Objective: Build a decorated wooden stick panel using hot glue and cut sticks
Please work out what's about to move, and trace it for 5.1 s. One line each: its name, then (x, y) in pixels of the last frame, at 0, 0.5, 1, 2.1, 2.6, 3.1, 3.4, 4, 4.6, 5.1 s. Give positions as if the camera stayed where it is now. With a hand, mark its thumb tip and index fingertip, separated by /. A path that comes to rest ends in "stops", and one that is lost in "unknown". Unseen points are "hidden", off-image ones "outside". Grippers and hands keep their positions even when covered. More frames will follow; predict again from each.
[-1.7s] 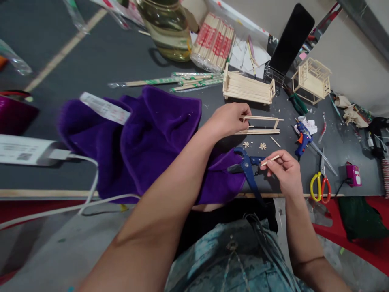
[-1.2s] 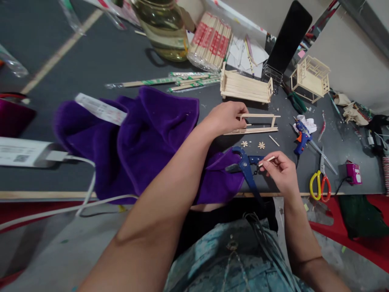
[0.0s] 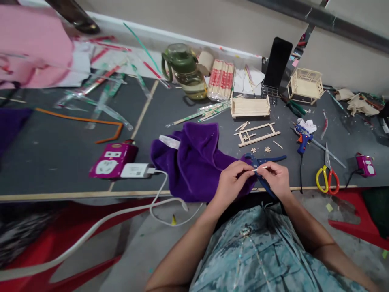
short cut wooden stick: (255, 170) (236, 154) (243, 157) (246, 146) (239, 150) (239, 152) (241, 152) (243, 154) (248, 149) (246, 146)
blue cutting pliers: (258, 163) (256, 171) (272, 157) (261, 153) (256, 155) (255, 157) (256, 158) (258, 156) (274, 148) (261, 171)
left hand: (254, 171)/(254, 174) (236, 158)/(234, 160) (239, 161)/(239, 166) (246, 148)/(249, 148) (243, 152)/(247, 156) (243, 152)/(247, 158) (244, 152)/(248, 159) (248, 152)/(251, 160) (249, 150)/(252, 152) (248, 145)/(247, 144)
right hand: (257, 169)/(257, 172) (252, 184)/(261, 159) (271, 164)/(263, 152) (263, 164)/(260, 140) (262, 164)/(257, 142) (263, 164)/(256, 144) (263, 165)/(256, 145) (265, 161)/(259, 144) (272, 158)/(269, 153) (262, 177)/(264, 162)

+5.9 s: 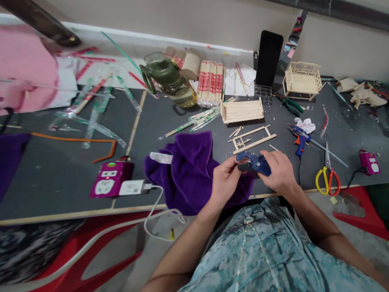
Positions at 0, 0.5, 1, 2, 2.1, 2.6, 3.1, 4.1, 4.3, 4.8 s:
short cut wooden stick: (241, 163) (240, 165) (245, 160) hidden hidden (241, 157) (251, 159) (263, 129) (263, 129) (260, 129)
blue cutting pliers: (256, 162) (255, 164) (266, 158) (256, 162) (255, 163) (263, 162) (251, 179) stops
left hand: (246, 163)/(248, 166) (243, 164)/(245, 172) (244, 161)/(246, 162) (249, 161)/(245, 170) (249, 161)/(246, 169) (240, 157)/(240, 156) (254, 162)/(248, 159) (243, 132)/(242, 135) (243, 131)/(243, 134) (244, 134)/(247, 135)
right hand: (259, 169)/(259, 153) (258, 169)/(258, 153) (265, 165)/(266, 157) (257, 168)/(259, 154) (257, 168)/(259, 155) (258, 169)/(265, 160) (256, 165)/(249, 160) (267, 130)/(265, 132) (266, 130)/(265, 132) (263, 131)/(260, 131)

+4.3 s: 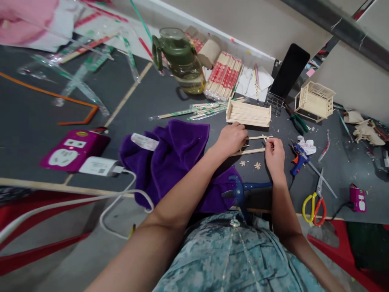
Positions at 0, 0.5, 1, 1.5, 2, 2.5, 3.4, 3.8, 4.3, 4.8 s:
short cut wooden stick: (266, 140) (263, 140) (258, 148) (269, 157) (261, 160) stops
blue hot glue gun: (300, 155) (300, 155) (300, 155) (300, 155) (300, 155) (300, 155) (298, 151) (275, 153) stops
left hand: (244, 136)/(243, 139) (245, 140)/(247, 141) (245, 146)/(247, 142) (247, 147)/(249, 141) (248, 148)/(248, 141) (247, 148)/(247, 141) (247, 151)/(247, 143) stops
right hand: (268, 142)/(266, 144) (265, 143)/(262, 142) (259, 149)/(259, 150) (272, 161)/(271, 162) (327, 192)/(326, 193) (312, 170)/(310, 174) (291, 159)/(289, 158) (271, 154)/(271, 158) stops

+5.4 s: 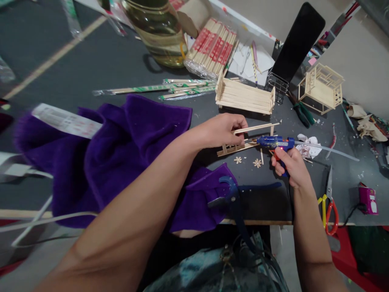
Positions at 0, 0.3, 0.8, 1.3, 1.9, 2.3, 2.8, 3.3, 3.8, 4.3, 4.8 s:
short cut wooden stick: (262, 157) (262, 157) (262, 157) (262, 157) (262, 157) (262, 157) (262, 152) (255, 137) (253, 138) (251, 138) (250, 139)
blue hot glue gun: (279, 144) (279, 145) (280, 144) (289, 144) (324, 153) (322, 156) stops
right hand: (274, 146)/(275, 154) (275, 146)/(276, 155) (275, 146)/(276, 157) (286, 146)/(283, 152) (323, 157)/(323, 155) (319, 164)/(319, 166) (264, 153)/(263, 158) (256, 142)/(255, 141) (255, 139)/(259, 134) (255, 140)/(257, 135) (254, 139)/(257, 138)

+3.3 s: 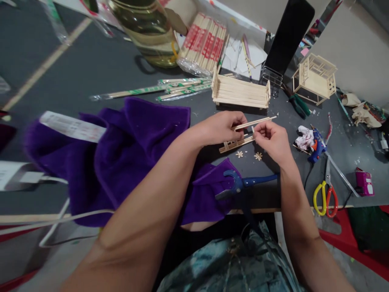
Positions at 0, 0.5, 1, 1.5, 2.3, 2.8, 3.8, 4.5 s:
right hand: (255, 136)/(254, 135) (253, 134)/(257, 128) (253, 134)/(255, 130) stops

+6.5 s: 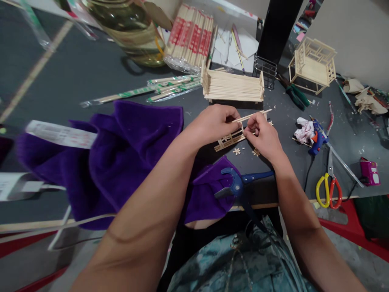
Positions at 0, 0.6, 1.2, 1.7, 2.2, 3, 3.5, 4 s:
right hand: (246, 132)/(249, 128) (246, 131)/(248, 128) (249, 132)/(252, 128) (246, 132)/(250, 128) (246, 132)/(248, 128) (259, 123)/(258, 124) (246, 132)/(244, 134) (245, 133)/(243, 135)

